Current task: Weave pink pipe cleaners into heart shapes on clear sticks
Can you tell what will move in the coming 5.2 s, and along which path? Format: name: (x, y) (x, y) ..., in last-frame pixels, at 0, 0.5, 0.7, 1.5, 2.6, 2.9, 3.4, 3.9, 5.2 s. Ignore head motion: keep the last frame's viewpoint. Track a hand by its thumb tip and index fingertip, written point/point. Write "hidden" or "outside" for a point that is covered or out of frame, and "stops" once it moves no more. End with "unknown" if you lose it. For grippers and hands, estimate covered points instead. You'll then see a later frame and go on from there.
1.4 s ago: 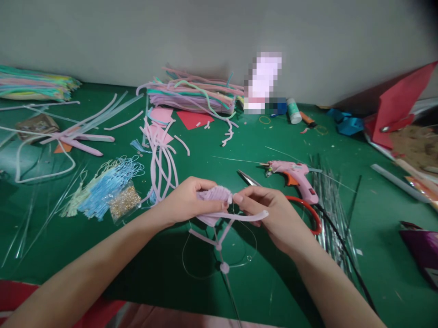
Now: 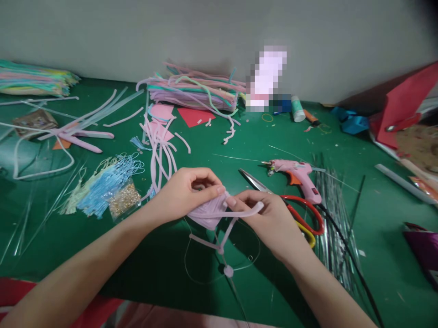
pink pipe cleaner heart on clear stick frame: (211, 210) (211, 211) (210, 211) (211, 212) (210, 217) (209, 212) (206, 218) (208, 218) (232, 201)
left hand: (227, 190)/(223, 195) (227, 192)/(223, 195) (228, 192)/(223, 195) (229, 194)/(223, 197) (231, 201)/(226, 203) (228, 196)/(223, 197) (229, 203)/(223, 202) (230, 203)/(224, 202) (231, 204)/(222, 195)
right hand: (223, 202)/(227, 211) (225, 204)/(223, 209) (227, 203)/(221, 206) (225, 207)/(227, 207) (225, 211)/(227, 213) (233, 195)/(228, 210) (220, 214)/(224, 217) (225, 208)/(228, 213) (235, 193)/(233, 193)

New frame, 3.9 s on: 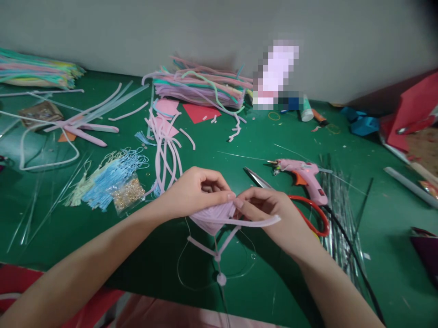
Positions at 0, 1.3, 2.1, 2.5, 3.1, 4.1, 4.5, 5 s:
pink pipe cleaner heart on clear stick frame: (214, 215) (239, 199) (248, 195) (253, 200) (275, 234) (276, 257) stops
pink hot glue gun: (305, 172) (305, 172) (305, 170) (306, 168) (296, 167) (281, 181) stops
left hand: (237, 200)/(231, 200) (239, 201)/(229, 193) (235, 193)/(228, 191) (239, 196)/(232, 195) (248, 218)/(244, 214) (251, 231)/(243, 227) stops
right hand: (232, 205)/(234, 210) (243, 191)/(239, 191) (297, 165)/(313, 170) (297, 171)/(313, 173) (283, 184)/(288, 185) (279, 200)/(283, 200) stops

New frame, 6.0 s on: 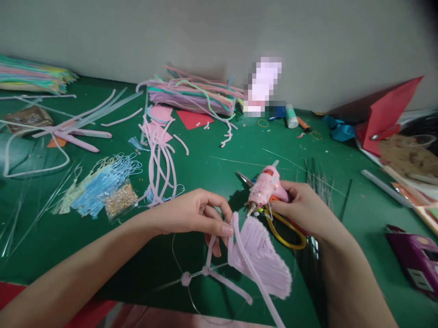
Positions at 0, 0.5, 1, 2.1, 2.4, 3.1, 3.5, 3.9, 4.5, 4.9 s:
pink pipe cleaner heart on clear stick frame: (257, 256) (256, 257) (256, 258) (255, 258) (254, 254) (241, 228) (238, 214) (241, 226) (243, 222) (239, 198)
pink hot glue gun: (267, 186) (267, 187) (265, 187) (269, 177) (299, 167) stops
left hand: (238, 236)/(230, 231) (237, 235)/(230, 232) (238, 236)/(231, 233) (239, 237)/(232, 234) (238, 236)/(232, 233) (230, 212)/(224, 211) (227, 201)/(223, 201) (231, 216)/(231, 209) (228, 209)/(233, 200) (225, 192)/(228, 181)
right hand: (270, 204)/(271, 203) (268, 204)/(270, 204) (267, 205)/(271, 204) (261, 191)/(267, 196) (285, 175)/(294, 183) (271, 253)/(235, 263) (251, 213)/(235, 201) (263, 176)/(250, 175) (270, 179)/(258, 173) (253, 209)/(251, 166)

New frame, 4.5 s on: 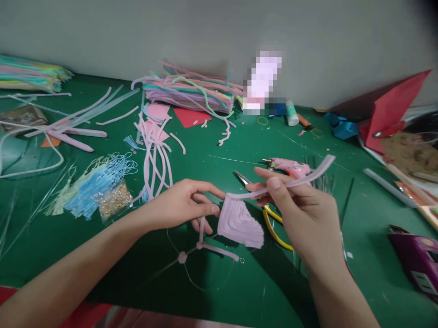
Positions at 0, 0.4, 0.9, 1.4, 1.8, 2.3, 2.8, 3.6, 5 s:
pink pipe cleaner heart on clear stick frame: (237, 224) (234, 199) (234, 182) (232, 189) (233, 196) (233, 199) (233, 203) (236, 200) (230, 201)
left hand: (223, 211)/(229, 201) (219, 193)/(223, 181) (218, 183)/(218, 169) (217, 185)/(216, 182) (219, 186)/(213, 182) (213, 187)/(210, 197) (213, 195)/(209, 204) (214, 188)/(209, 200) (213, 193)/(208, 197)
right hand: (267, 179)/(254, 173) (248, 212)/(246, 166) (231, 195)/(230, 189) (223, 202)/(225, 202) (220, 207)/(223, 206) (223, 218)/(226, 213) (224, 220)/(227, 219) (225, 214)/(232, 212) (222, 217)/(222, 210)

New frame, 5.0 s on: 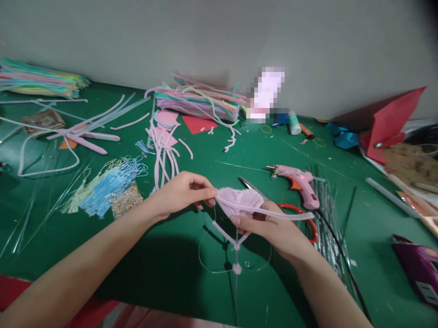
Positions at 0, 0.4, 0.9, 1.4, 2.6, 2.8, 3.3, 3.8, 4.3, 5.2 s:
pink pipe cleaner heart on clear stick frame: (239, 204) (232, 201) (232, 202) (230, 209) (229, 218) (228, 218) (224, 223) (220, 215) (210, 177) (218, 162)
left hand: (223, 195)/(218, 200) (215, 191)/(211, 196) (216, 192)/(212, 197) (228, 198)/(223, 201) (229, 222)/(226, 213) (229, 222)/(227, 213) (231, 219)/(226, 216) (226, 209)/(215, 215) (204, 162)/(208, 177) (178, 144)/(206, 148)
right hand: (231, 218)/(231, 213) (245, 215)/(239, 202) (252, 196)/(251, 206) (245, 198)/(250, 212) (242, 203)/(255, 222) (241, 203)/(256, 221) (233, 209)/(253, 225) (246, 194)/(237, 211) (230, 213)/(231, 201) (241, 209)/(229, 185)

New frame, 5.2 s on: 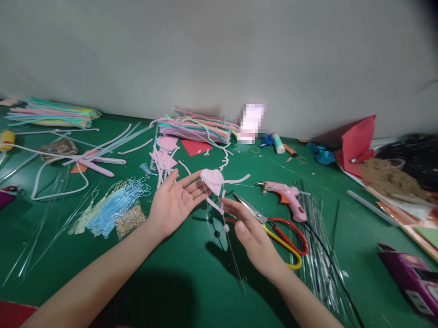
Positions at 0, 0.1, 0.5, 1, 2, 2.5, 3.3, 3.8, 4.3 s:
pink pipe cleaner heart on clear stick frame: (213, 182) (222, 186) (235, 177) (213, 196) (226, 218) (226, 219) (226, 215) stops
left hand: (180, 169)/(203, 171) (181, 166)/(208, 170) (173, 162)/(191, 169) (206, 190)/(202, 196) (228, 228)/(228, 221) (228, 224)/(228, 223) (228, 226)/(228, 221) (229, 225)/(230, 217) (229, 224)/(229, 216)
right hand: (233, 222)/(223, 201) (242, 223)/(225, 198) (246, 210)/(230, 197) (244, 237)/(221, 219) (227, 221)/(226, 222) (227, 223)/(221, 219) (229, 219)/(222, 213) (227, 221)/(222, 214) (225, 222)/(221, 214)

